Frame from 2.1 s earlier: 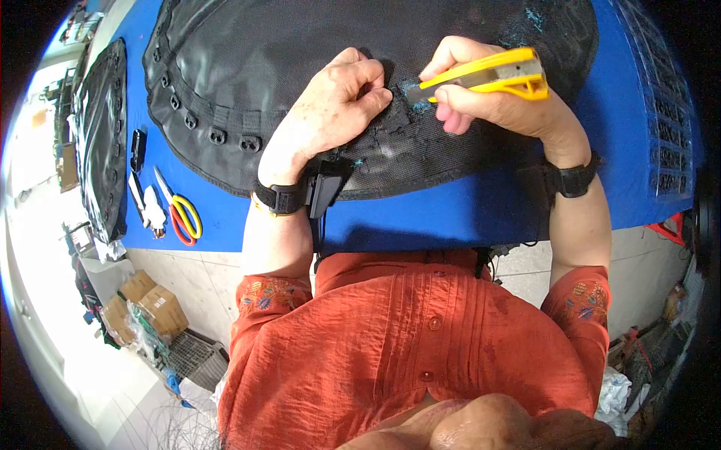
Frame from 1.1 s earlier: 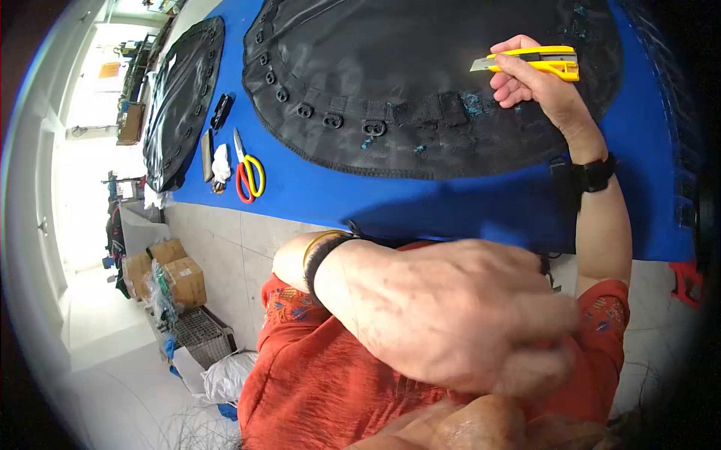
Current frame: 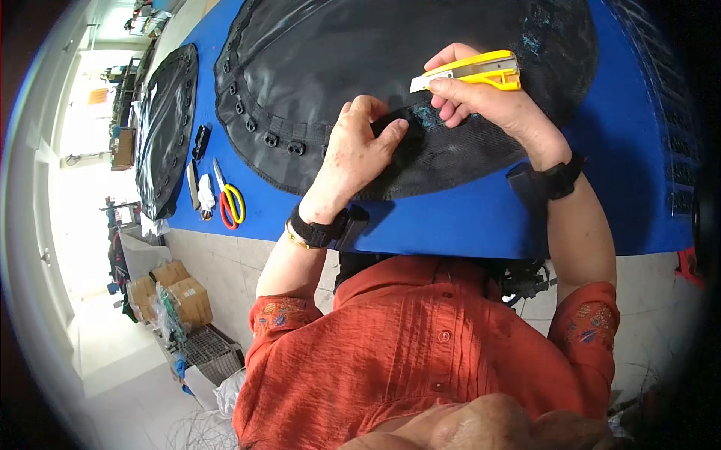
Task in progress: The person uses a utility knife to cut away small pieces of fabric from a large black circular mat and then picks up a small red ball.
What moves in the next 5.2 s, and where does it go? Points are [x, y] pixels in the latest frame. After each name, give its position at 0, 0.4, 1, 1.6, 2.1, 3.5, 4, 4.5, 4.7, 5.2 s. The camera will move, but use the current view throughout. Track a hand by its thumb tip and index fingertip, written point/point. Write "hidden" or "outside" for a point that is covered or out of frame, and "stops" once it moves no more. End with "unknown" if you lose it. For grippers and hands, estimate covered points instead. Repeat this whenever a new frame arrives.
yellow utility knife: [470, 71] [466, 72] [464, 78] [454, 79] [455, 74] [468, 67] [628, 213] [553, 324] [541, 336] [578, 315]
left hand: [400, 123]/[380, 109] [404, 121]/[388, 129] stops
right hand: [428, 81]/[429, 73] [428, 83]/[422, 76] [422, 94]/[419, 89] [440, 108]/[441, 114] [435, 100]/[434, 107] [439, 87]/[438, 92] [587, 258]/[580, 236] [537, 350]/[536, 338] [525, 363]/[524, 352] [547, 344]/[544, 331]

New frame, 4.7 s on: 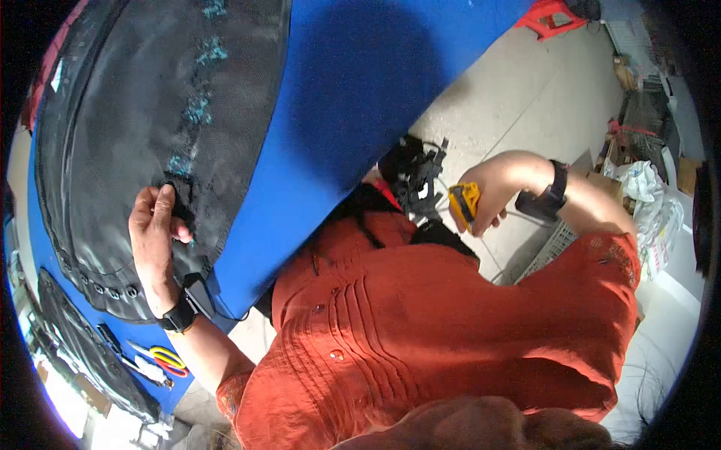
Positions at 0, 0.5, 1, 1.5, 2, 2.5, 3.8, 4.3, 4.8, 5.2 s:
yellow utility knife: [465, 205] [468, 165] [244, 88] [90, 125] [132, 95] [158, 83] [163, 117] [166, 117] [154, 121] [155, 125]
right hand: [476, 239]/[467, 231] [466, 221]/[453, 210] [205, 185]/[199, 161] [76, 181]/[79, 164] [109, 139]/[117, 135] [132, 128]/[137, 132] [157, 162]/[151, 159] [163, 160]/[160, 160] [143, 157]/[144, 151] [147, 161]/[145, 155]

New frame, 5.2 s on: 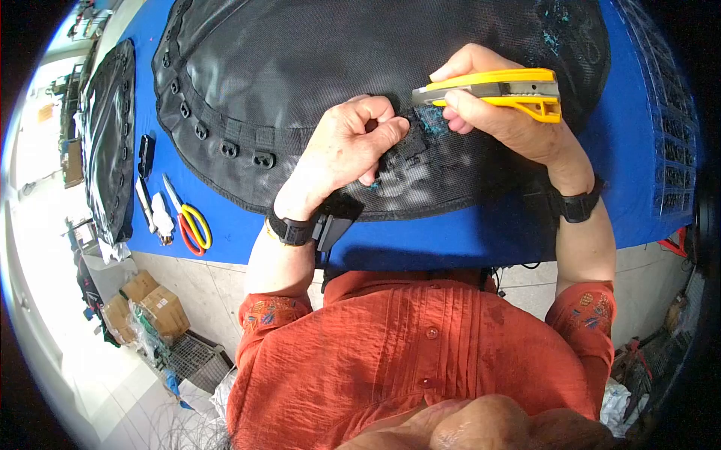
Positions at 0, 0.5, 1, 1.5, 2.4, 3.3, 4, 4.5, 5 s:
yellow utility knife: [492, 91] [497, 88] [496, 91] [493, 94] [497, 88] [495, 95] [506, 84] [491, 90] [490, 91]
right hand: [451, 102]/[444, 89] [454, 102]/[446, 92] [454, 106]/[447, 98] [449, 108]/[444, 96] [452, 98]/[447, 90] [449, 112]/[444, 100] [464, 92]/[451, 85] [449, 97]/[439, 87] [449, 101]/[438, 93]

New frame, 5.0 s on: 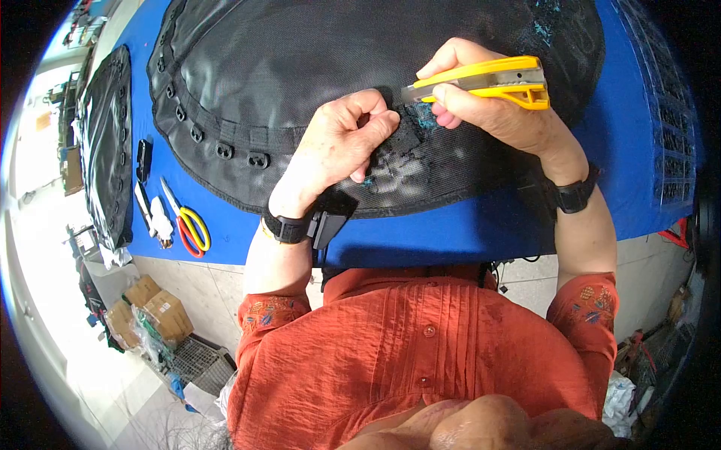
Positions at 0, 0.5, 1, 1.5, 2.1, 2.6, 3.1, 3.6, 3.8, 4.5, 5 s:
yellow utility knife: [481, 82] [486, 83] [490, 80] [482, 82] [487, 88] [487, 80] [504, 73] [498, 88] [490, 88] [481, 86] [486, 90]
left hand: [396, 117]/[382, 138] [396, 117]/[380, 137] [397, 118]/[381, 135] [397, 121]/[380, 137] [397, 121]/[380, 137] [395, 122]/[378, 138] [395, 122]/[376, 138] [398, 122]/[380, 139] [402, 130]/[382, 146] [395, 130]/[368, 152] [396, 131]/[370, 146]
right hand: [439, 93]/[428, 86] [445, 99]/[435, 93] [448, 95]/[437, 92] [440, 94]/[429, 86] [447, 104]/[435, 98] [449, 94]/[435, 89] [458, 87]/[443, 80] [457, 107]/[440, 99] [453, 113]/[438, 104] [440, 103]/[424, 94] [453, 120]/[442, 107]

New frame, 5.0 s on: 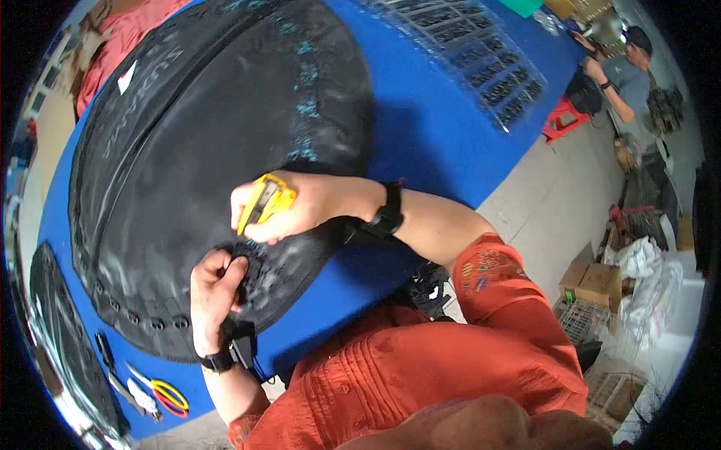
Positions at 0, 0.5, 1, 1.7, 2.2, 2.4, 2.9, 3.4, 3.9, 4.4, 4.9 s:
right hand: [253, 240]/[245, 234] [261, 243]/[254, 236] [262, 244]/[255, 238] [261, 243]/[253, 237] [263, 242]/[255, 237] [264, 242]/[256, 237] [264, 245]/[260, 239] [265, 245]/[263, 240] [252, 231]/[248, 229] [243, 229]/[238, 228] [246, 235]/[239, 229]

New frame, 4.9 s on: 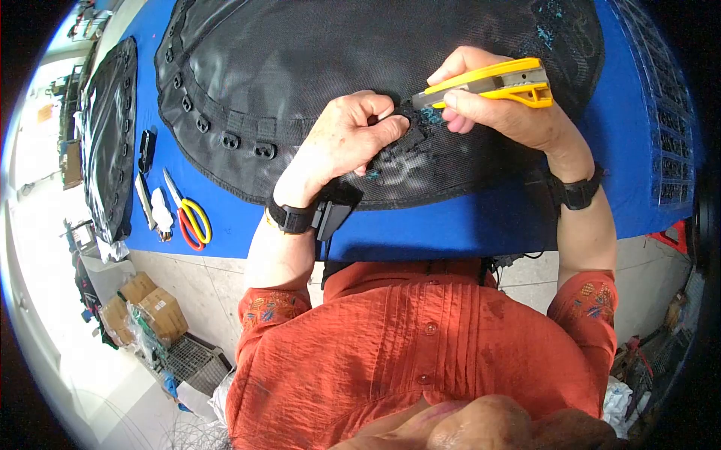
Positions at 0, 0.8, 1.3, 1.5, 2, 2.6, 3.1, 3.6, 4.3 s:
yellow utility knife: [487, 85] [486, 103] [498, 78] [487, 77] [482, 83] [489, 92] [491, 107] [488, 81] [491, 97]
right hand: [451, 100]/[437, 88] [459, 135]/[447, 131] [457, 97]/[446, 93] [449, 87]/[437, 77] [449, 93]/[433, 82] [455, 109]/[440, 99] [456, 139]/[447, 134] [451, 99]/[437, 83] [464, 125]/[442, 105]

